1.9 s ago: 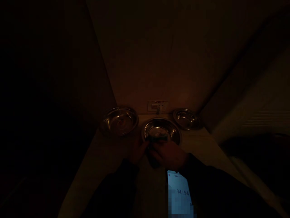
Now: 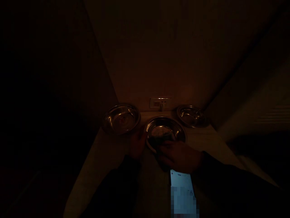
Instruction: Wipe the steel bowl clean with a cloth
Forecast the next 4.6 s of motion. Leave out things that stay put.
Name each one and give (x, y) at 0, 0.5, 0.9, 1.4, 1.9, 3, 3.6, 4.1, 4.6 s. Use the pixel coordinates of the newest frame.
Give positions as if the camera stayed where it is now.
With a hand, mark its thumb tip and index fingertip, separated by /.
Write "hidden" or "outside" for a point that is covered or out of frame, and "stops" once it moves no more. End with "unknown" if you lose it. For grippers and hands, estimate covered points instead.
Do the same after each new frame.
dark cleaning cloth: (161, 149) (160, 149) (154, 145) (160, 149) (159, 149) (158, 148) (157, 149) (160, 151) (162, 151)
left hand: (148, 131)/(148, 125) (147, 131)/(147, 125) (146, 131)/(146, 125) (147, 131)/(147, 126) (146, 131)/(142, 123) (147, 132)/(146, 125) (146, 131)/(146, 125) (144, 130)/(144, 125) (144, 128)/(144, 125)
right hand: (159, 158)/(157, 152) (155, 155)/(155, 151) (150, 150)/(150, 144) (159, 156)/(160, 153) (156, 156)/(155, 150) (152, 153)/(153, 150) (153, 155)/(153, 152) (155, 159)/(155, 155) (157, 160)/(158, 157)

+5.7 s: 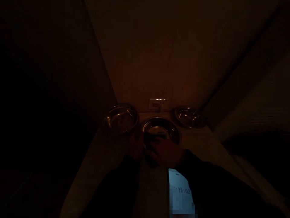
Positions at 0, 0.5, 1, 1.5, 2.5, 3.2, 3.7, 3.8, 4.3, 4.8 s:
dark cleaning cloth: (152, 147) (153, 149) (153, 148) (152, 148) (154, 148) (162, 152) (158, 140) (158, 140) (154, 151) (160, 151)

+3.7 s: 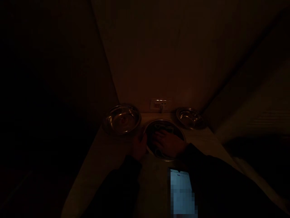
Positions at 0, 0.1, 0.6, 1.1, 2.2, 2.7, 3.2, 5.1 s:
dark cleaning cloth: (159, 140) (158, 140) (155, 151) (161, 151) (166, 146) (161, 147) (166, 145) (169, 151)
right hand: (152, 142)/(150, 137) (150, 146)/(148, 144) (152, 161)/(148, 151) (159, 161)/(159, 157) (163, 163)/(163, 156) (154, 159)/(158, 155) (163, 163)/(163, 155) (174, 154)/(166, 156)

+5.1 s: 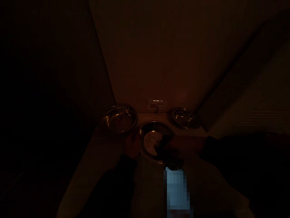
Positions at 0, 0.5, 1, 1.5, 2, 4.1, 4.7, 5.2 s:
dark cleaning cloth: (166, 151) (153, 143) (155, 152) (156, 140) (159, 143) (148, 143) (147, 137) (154, 139)
wide steel bowl: (157, 142) (158, 141) (158, 142) (158, 141) (159, 142) hidden (158, 135) (158, 137)
right hand: (171, 153)/(163, 156) (151, 136)/(146, 134) (152, 149)/(145, 148) (157, 130)/(154, 127) (156, 140)/(155, 136) (143, 138)/(139, 133) (144, 134)/(140, 131) (150, 136)/(145, 133)

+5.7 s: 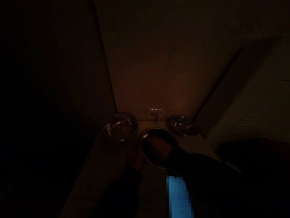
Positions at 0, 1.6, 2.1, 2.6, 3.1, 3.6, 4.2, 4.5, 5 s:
dark cleaning cloth: (155, 150) (153, 135) (157, 154) (160, 153) (163, 153) (160, 156) (136, 190) (128, 193) (130, 197)
wide steel bowl: (160, 148) (158, 147) (161, 152) (163, 155) (163, 149) stops
left hand: (140, 141)/(145, 140) (138, 139)/(141, 136) (139, 140)/(143, 140) (142, 142)/(146, 142) (143, 140)/(148, 140) (139, 157)/(137, 151) (128, 178)/(127, 165) (121, 195)/(111, 170) (130, 207)/(126, 183)
right hand: (151, 149)/(147, 144) (153, 129)/(148, 126) (156, 153)/(148, 147) unknown

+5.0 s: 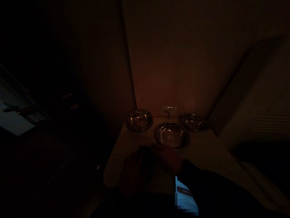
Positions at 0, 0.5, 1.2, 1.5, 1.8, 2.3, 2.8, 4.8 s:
wide steel bowl: (172, 136) (172, 136) (173, 132) (174, 132) (173, 131) (172, 132) (174, 130) (171, 138)
small steel bowl: (194, 122) (194, 122) (194, 122) (194, 122) (194, 122) (194, 122) (194, 122) (198, 117)
left hand: (146, 166)/(143, 154) (156, 139)/(153, 136) (158, 129)/(158, 128) (159, 126)/(159, 125) (160, 124)/(159, 123) (159, 124)/(159, 124) (167, 116)/(164, 115) (189, 111)/(187, 111)
right hand: (156, 156)/(150, 153) (192, 135)/(190, 135) (190, 134)/(189, 139) (190, 133)/(189, 136) (190, 130)/(187, 134) (188, 130)/(186, 134) (212, 126)/(209, 129) (210, 116)/(210, 116)

